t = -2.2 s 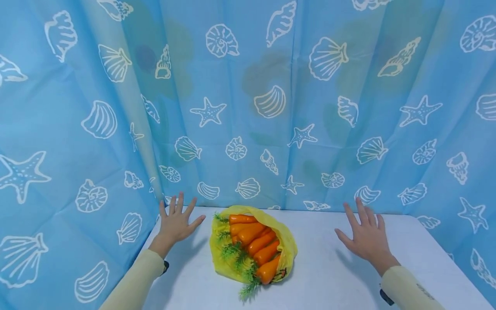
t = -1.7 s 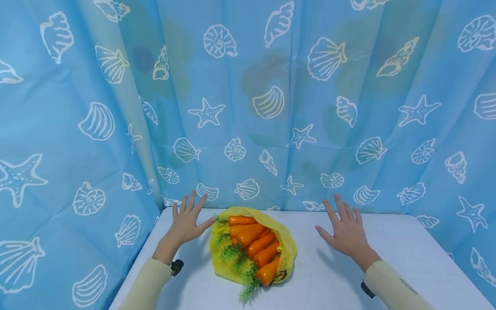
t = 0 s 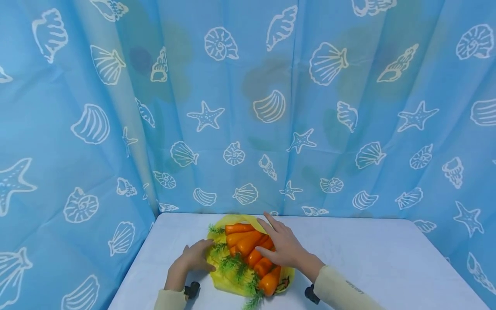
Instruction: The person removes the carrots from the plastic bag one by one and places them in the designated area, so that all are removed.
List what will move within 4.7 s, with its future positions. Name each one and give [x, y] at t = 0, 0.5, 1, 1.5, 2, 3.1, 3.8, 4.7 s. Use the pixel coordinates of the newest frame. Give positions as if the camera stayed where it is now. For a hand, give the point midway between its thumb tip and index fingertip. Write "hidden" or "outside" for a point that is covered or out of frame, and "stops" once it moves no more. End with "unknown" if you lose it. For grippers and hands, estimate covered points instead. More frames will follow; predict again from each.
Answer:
right hand: [260, 230] [252, 234] [249, 237] [248, 239] [245, 241] [242, 243] [240, 243] [235, 236]

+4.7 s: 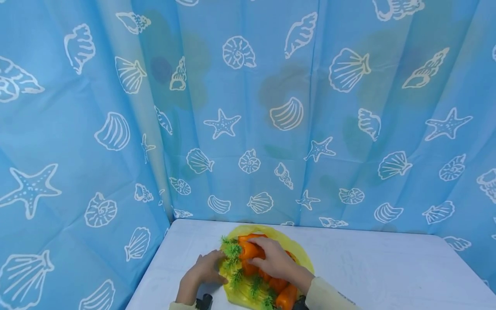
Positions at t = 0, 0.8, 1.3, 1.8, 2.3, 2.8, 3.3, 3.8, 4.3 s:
orange carrot with green top: [253, 251] [257, 230] [270, 221] [286, 223] [300, 221] [312, 220] [319, 225] [322, 232] [319, 237]
right hand: [249, 245] [254, 223] [267, 216] [282, 215] [296, 212] [306, 209] [317, 216] [320, 224] [319, 230]

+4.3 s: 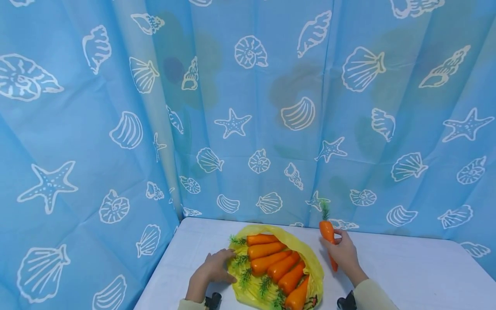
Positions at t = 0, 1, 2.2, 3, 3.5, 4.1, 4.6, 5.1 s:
orange carrot with green top: [329, 239] [330, 249] [327, 252] stops
right hand: [329, 232] [329, 239] [333, 237] [330, 228] [320, 232] [307, 240] [299, 250] [292, 264]

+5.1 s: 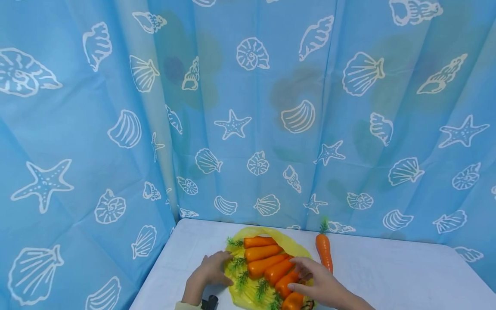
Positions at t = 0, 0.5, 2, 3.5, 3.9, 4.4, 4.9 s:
orange carrot with green top: [294, 301] [294, 301] [294, 298] [293, 300] [291, 292] [288, 277] [289, 263]
right hand: [290, 266] [289, 276] [291, 292] [291, 298] [288, 289] [285, 274] [286, 257]

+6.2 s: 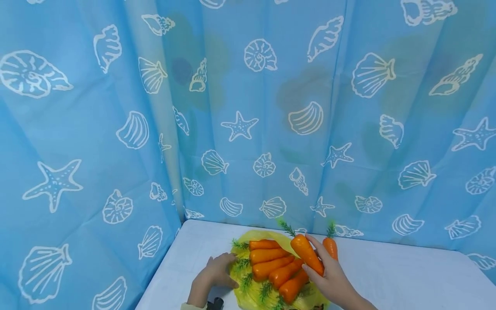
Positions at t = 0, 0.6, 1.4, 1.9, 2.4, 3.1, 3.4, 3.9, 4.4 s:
orange carrot with green top: [307, 253] [308, 257] [309, 257] [309, 257] [311, 258] [326, 246] [328, 246] [335, 241] [347, 238]
right hand: [304, 245] [304, 245] [305, 248] [305, 249] [307, 248] [323, 237] [325, 237] [333, 234] [345, 231]

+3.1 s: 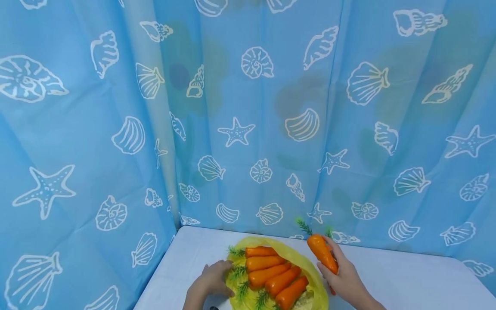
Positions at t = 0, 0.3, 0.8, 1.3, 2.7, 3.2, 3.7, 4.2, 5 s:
orange carrot with green top: [323, 252] [325, 252] [332, 248] [344, 245] [354, 263] [349, 267] [348, 266] [348, 267] [351, 269]
right hand: [320, 243] [322, 243] [330, 240] [342, 237] [351, 253] [347, 256] [346, 255] [346, 254] [353, 253]

